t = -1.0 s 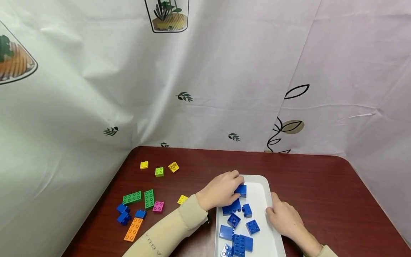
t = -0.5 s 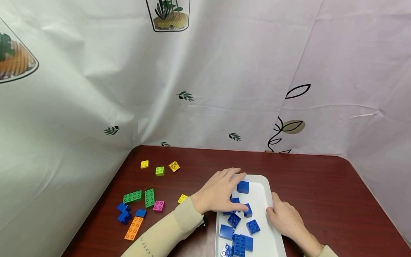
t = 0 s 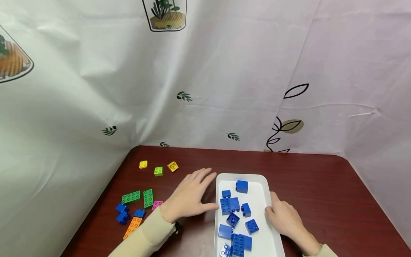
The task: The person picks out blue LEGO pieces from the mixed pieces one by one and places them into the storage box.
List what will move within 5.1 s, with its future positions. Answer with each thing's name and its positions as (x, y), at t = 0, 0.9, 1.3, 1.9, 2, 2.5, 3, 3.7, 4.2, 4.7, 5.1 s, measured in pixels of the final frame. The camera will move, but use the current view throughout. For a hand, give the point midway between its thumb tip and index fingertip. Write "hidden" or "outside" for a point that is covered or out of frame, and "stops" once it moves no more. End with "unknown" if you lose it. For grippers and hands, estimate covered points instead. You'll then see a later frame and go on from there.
small blue LEGO brick: (122, 208) (122, 208) (122, 208) (122, 209) (122, 209) (124, 208) (138, 197) (186, 186) (212, 186) (225, 185) (226, 183)
left hand: (214, 191) (146, 197) (125, 205) (120, 210) (119, 211) (119, 212) (135, 199) (182, 189) (210, 188) (224, 187) (227, 185)

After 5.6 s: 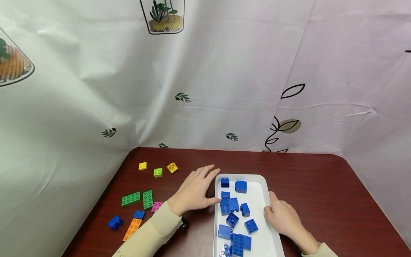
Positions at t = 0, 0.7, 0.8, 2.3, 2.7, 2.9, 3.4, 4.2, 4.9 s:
square blue LEGO brick: (116, 223) (116, 223) (116, 223) (116, 220) (119, 213) (128, 207) (160, 195) (213, 194) (234, 202)
left hand: (217, 187) (182, 192) (176, 193) (116, 222) (120, 216) (127, 209) (159, 197) (214, 195) (235, 204)

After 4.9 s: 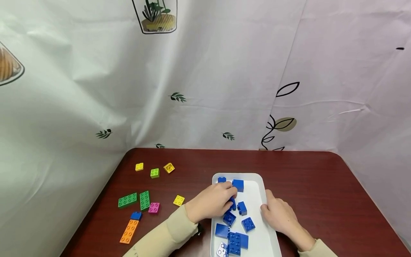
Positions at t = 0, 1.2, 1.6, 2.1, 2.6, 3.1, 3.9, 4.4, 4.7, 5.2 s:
left hand: (232, 203) (205, 195) (184, 200) (161, 206) (148, 214) (140, 220) (133, 221) (128, 219) (128, 219) (134, 212)

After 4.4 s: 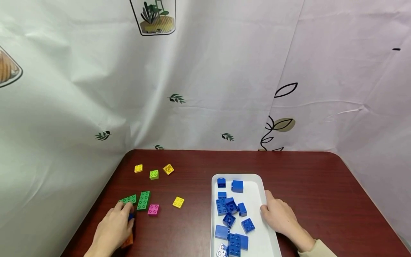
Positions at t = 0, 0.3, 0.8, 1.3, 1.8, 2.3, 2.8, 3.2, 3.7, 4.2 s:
low blue LEGO brick: (131, 217) (131, 216) (134, 210) (160, 203) (198, 204) (226, 216) (239, 223) (240, 225) (238, 228) (238, 228)
left hand: (127, 221) (127, 221) (133, 214) (159, 206) (199, 207) (228, 220) (242, 226) (247, 229) (251, 230) (247, 224)

